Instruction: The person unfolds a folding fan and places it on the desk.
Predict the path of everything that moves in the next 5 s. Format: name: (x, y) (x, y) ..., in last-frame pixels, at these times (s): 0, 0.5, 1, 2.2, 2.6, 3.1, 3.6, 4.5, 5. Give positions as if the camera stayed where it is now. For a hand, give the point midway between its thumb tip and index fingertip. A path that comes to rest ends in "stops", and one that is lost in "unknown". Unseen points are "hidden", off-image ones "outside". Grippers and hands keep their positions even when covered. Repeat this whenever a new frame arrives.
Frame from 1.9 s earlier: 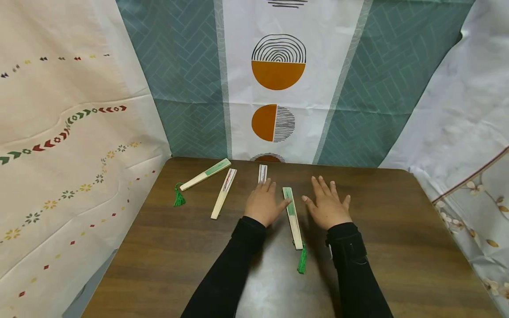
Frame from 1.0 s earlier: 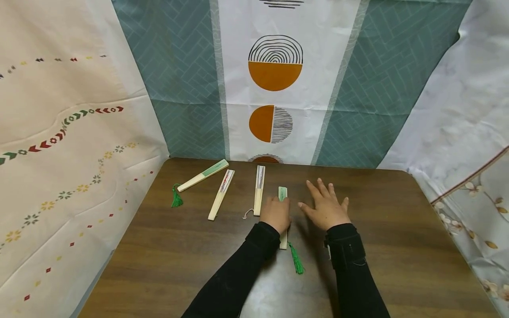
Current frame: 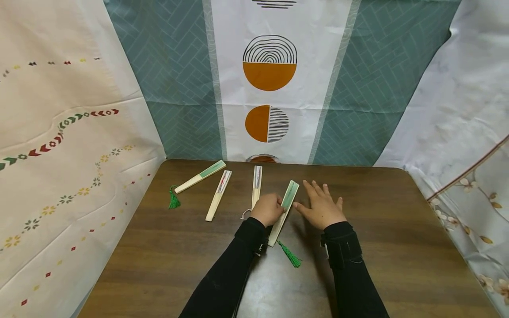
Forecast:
green folding fan with tassel: (284, 210) (287, 200) (290, 200) (291, 192) (289, 188) (287, 183) (287, 178) (286, 173) (287, 169)
left hand: (282, 209) (286, 197) (289, 196) (284, 192) (279, 188) (273, 185) (269, 179) (264, 177) (260, 175)
right hand: (297, 192) (294, 188) (292, 187) (296, 188) (299, 186) (301, 185) (304, 183) (308, 183) (312, 181)

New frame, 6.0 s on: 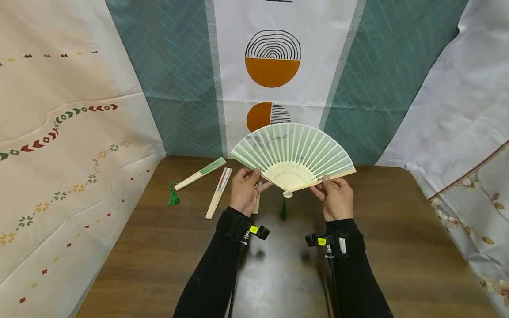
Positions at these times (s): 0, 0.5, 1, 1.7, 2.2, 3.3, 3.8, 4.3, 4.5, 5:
green folding fan with tassel: (291, 156) (291, 154) (293, 150) (297, 151) (339, 173) (375, 197) stops
left hand: (256, 170) (256, 170) (255, 169) (258, 170) (300, 181) (330, 188) (324, 188) (321, 190) (317, 187) (261, 175)
right hand: (322, 175) (323, 175) (327, 175) (332, 178) (370, 200) unknown

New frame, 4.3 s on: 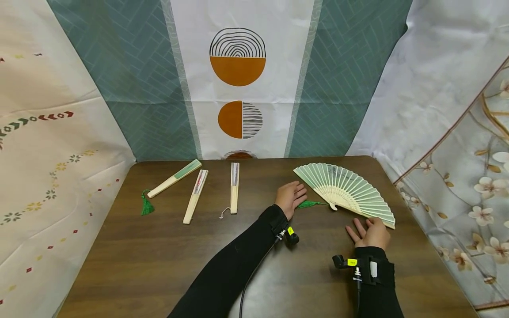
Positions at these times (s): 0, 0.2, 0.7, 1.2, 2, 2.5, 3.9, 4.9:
white folding fan with pink blossoms: (235, 187) (235, 187) (235, 187) (235, 187) (233, 183) (241, 187) (253, 186) (250, 172)
left hand: (295, 184) (292, 182) (236, 174) (224, 187) (230, 192) (243, 192) (255, 192) (239, 182)
right hand: (370, 217) (370, 217) (314, 188) (252, 187) (258, 190) (260, 187) (263, 185) (278, 180)

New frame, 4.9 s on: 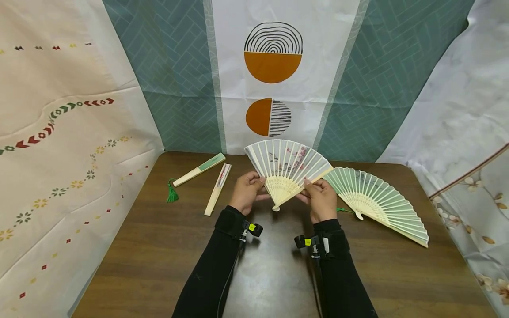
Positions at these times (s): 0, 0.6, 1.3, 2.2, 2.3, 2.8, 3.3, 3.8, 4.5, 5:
white folding fan with pink blossoms: (285, 172) (284, 164) (281, 155) (284, 153) (286, 155) (292, 195) (308, 221) (321, 227) (333, 234) (329, 236)
left hand: (264, 180) (258, 176) (253, 170) (253, 171) (254, 172) (258, 207) (271, 227) (282, 227) stops
right hand: (304, 182) (308, 178) (315, 178) (320, 186) (322, 188) (325, 220) (344, 250) (353, 259) (364, 266) (362, 269)

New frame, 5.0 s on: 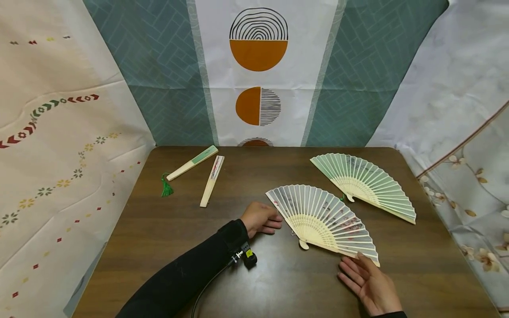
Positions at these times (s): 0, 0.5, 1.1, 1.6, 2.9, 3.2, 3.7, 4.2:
grey-white folding fan with red blossoms: (212, 181) (212, 181) (215, 170) (218, 170) (261, 191) (265, 193) (269, 186) (270, 174)
left hand: (277, 216) (268, 205) (211, 179) (209, 180) (259, 191) (265, 192) (265, 190) (254, 183)
right hand: (353, 250) (345, 257) (274, 200) (247, 196) (260, 181) (263, 186) (271, 186) (284, 180)

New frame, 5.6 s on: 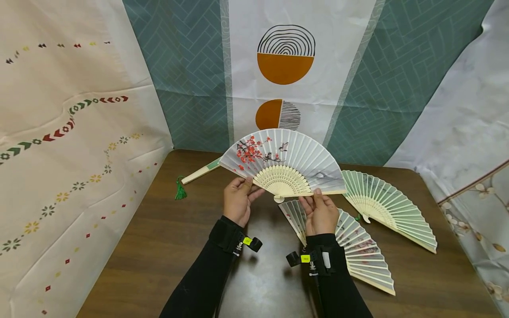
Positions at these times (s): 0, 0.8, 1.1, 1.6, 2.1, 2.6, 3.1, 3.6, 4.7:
grey-white folding fan with red blossoms: (282, 163) (280, 170) (254, 201) (240, 237) (242, 243) stops
left hand: (251, 177) (237, 183) (209, 207) (195, 232) (199, 238) (198, 240) (197, 220) (205, 170) (207, 179)
right hand: (313, 190) (312, 198) (294, 234) (276, 273) (282, 282) (285, 284) (291, 263) (287, 205) (273, 205)

